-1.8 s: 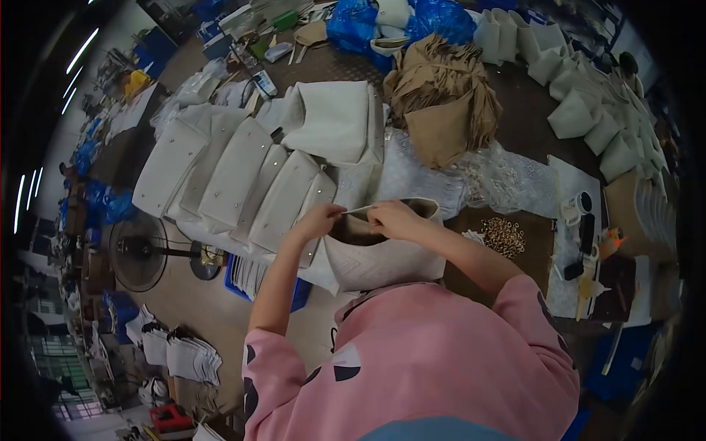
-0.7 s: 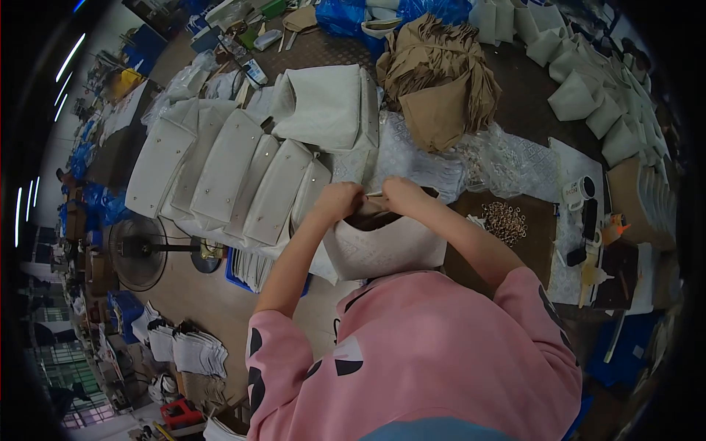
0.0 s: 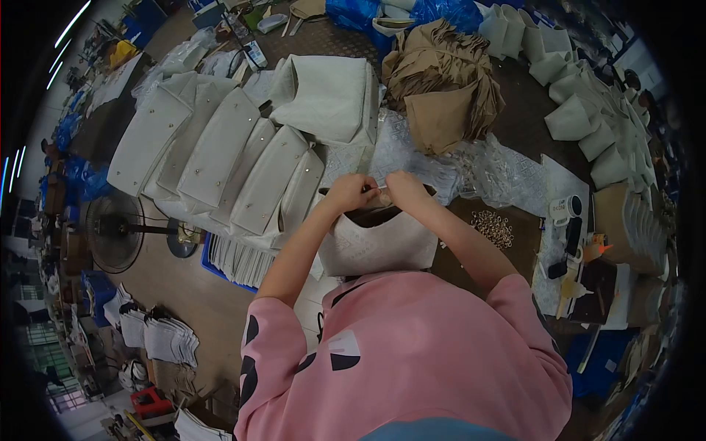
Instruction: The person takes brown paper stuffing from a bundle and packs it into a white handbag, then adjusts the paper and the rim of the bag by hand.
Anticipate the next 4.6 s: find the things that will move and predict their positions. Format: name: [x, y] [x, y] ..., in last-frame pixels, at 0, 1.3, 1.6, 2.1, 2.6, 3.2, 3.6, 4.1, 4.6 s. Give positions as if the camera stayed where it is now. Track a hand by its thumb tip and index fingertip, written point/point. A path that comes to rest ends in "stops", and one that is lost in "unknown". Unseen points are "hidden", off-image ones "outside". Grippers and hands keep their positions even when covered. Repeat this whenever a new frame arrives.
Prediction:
white handbag: [376, 235] [384, 230] [383, 231] [382, 234] [381, 236] [382, 244] [375, 249] [347, 112] [326, 74]
left hand: [374, 194]/[376, 188] [394, 199]/[391, 195] [399, 200]/[398, 198] [410, 208]/[393, 203] [408, 219]/[390, 212] [399, 216]/[392, 213] [312, 245]/[318, 240] [264, 68]/[276, 46] [334, 125]/[324, 102]
right hand: [387, 190]/[391, 187] [410, 199]/[412, 195] [411, 197]/[409, 195] [412, 198]/[405, 198] [404, 207]/[406, 206] [416, 209]/[411, 206] [432, 223]/[430, 222] [548, 154]/[532, 144] [504, 252]/[493, 247]

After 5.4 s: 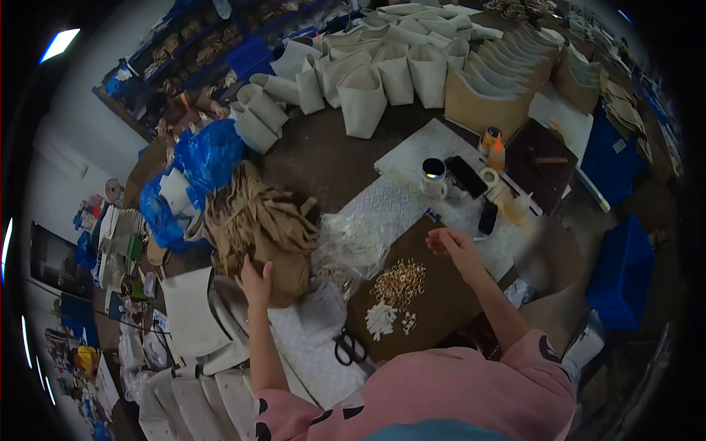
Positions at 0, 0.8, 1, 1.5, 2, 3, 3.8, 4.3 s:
white handbag: [362, 101] [362, 106] [358, 128] [368, 229] [371, 239] [396, 249] stops
stack of brown paper stuffing: [281, 276] [296, 317] [296, 315] [309, 314] [314, 309] [316, 306] [325, 312] [327, 307]
left hand: [268, 262]/[247, 256] [292, 326]/[277, 335] [284, 329]/[266, 334] [299, 322]/[290, 312] [311, 319]/[289, 311] [307, 323]/[304, 330] [313, 334]/[294, 339] [335, 327]/[322, 322]
right hand: [442, 232]/[431, 236] [350, 101]/[352, 95] [348, 104]/[345, 99] [371, 238]/[365, 231] [372, 281]/[367, 262] [427, 279]/[418, 245] [436, 266]/[422, 245] [432, 265]/[420, 242]

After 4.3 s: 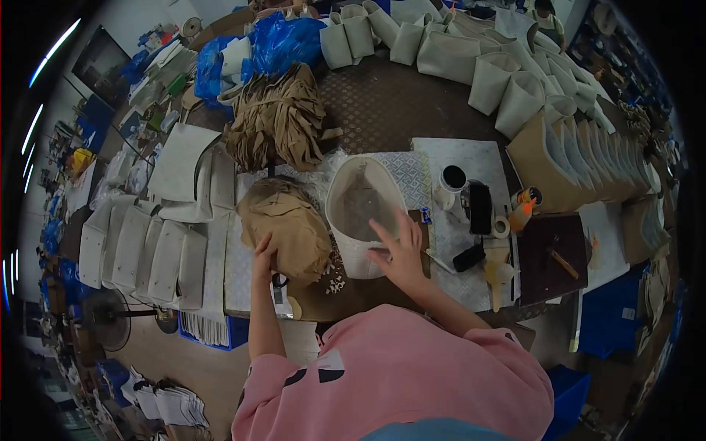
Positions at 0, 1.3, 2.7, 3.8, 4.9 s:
white handbag: [365, 215] [372, 221] [358, 219] [355, 223] [354, 226]
brown paper stuffing piece: [293, 236] [362, 197] [353, 204] stops
left hand: [274, 243]/[270, 232] [356, 241]/[368, 199] [337, 233]/[349, 232] [343, 255]/[341, 243] [352, 252]/[355, 241]
right hand: [374, 251]/[375, 223] [376, 245]/[381, 217] [359, 249]/[363, 241] [363, 251]/[371, 244] [373, 249]/[376, 243]

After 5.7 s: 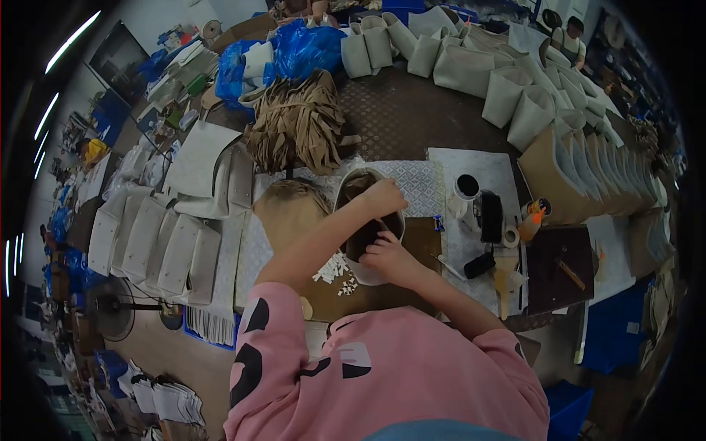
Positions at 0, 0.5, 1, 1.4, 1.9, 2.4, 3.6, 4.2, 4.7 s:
white handbag: [371, 226] [376, 212] [359, 236] stops
brown paper stuffing piece: [366, 220] [379, 200] [356, 212] [355, 220] stops
left hand: [390, 208]/[398, 206] [323, 209]/[342, 178] [358, 254]/[368, 246] [341, 226]/[347, 224] [347, 235]/[353, 230] [344, 251]/[353, 251] [343, 265]/[344, 254] [352, 263]/[352, 257] [352, 265]/[350, 257]
right hand: [373, 266]/[365, 264] [416, 192]/[417, 171] [371, 241]/[365, 227] [370, 229]/[368, 210] [370, 241]/[372, 238] [359, 263]/[363, 257] [365, 264]/[370, 258] [363, 270]/[367, 255] [369, 263]/[372, 253]

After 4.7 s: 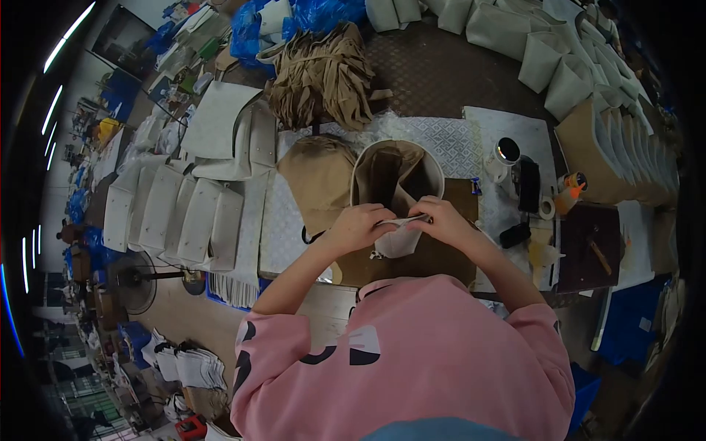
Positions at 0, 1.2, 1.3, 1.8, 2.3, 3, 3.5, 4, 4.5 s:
white handbag: [397, 198] [398, 197] [401, 197] [429, 205] [419, 222] stops
brown paper stuffing piece: [395, 178] [398, 177] [403, 178] [434, 187] [412, 215] [411, 214] [413, 216] [422, 216] [420, 228]
left hand: [392, 230]/[390, 221] [390, 226]/[389, 218] [390, 181]/[393, 169] [366, 145]/[377, 143] [382, 190]/[390, 177] [388, 187]/[385, 182] [412, 186]/[410, 184] [423, 184]/[425, 182] [425, 194]/[428, 190]
right hand: [411, 229]/[413, 217] [402, 230]/[401, 228] [402, 230]/[402, 225] [492, 223]/[498, 220] [419, 206]/[423, 193] [419, 190]/[424, 188] [424, 189]/[424, 182] [457, 192]/[453, 188] [432, 198]/[437, 195]

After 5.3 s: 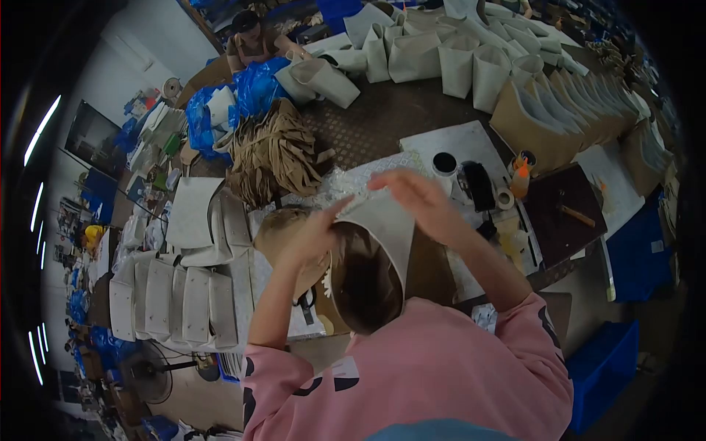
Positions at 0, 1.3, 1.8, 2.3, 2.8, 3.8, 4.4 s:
brown paper stuffing piece: [364, 276] [366, 264] [356, 260] [360, 252] [364, 258] [368, 263] [364, 266]
left hand: [343, 228]/[354, 199] [324, 243]/[329, 233] [324, 240]/[329, 230] [326, 233]/[330, 229] [351, 233]/[347, 230] [368, 232]/[365, 227] [340, 247]/[339, 242]
right hand: [392, 186]/[379, 193] [551, 325]/[503, 344] [350, 248]/[349, 235] [360, 232]/[366, 227] [359, 230]/[364, 228] [387, 227]/[384, 226] [391, 242]/[396, 243]

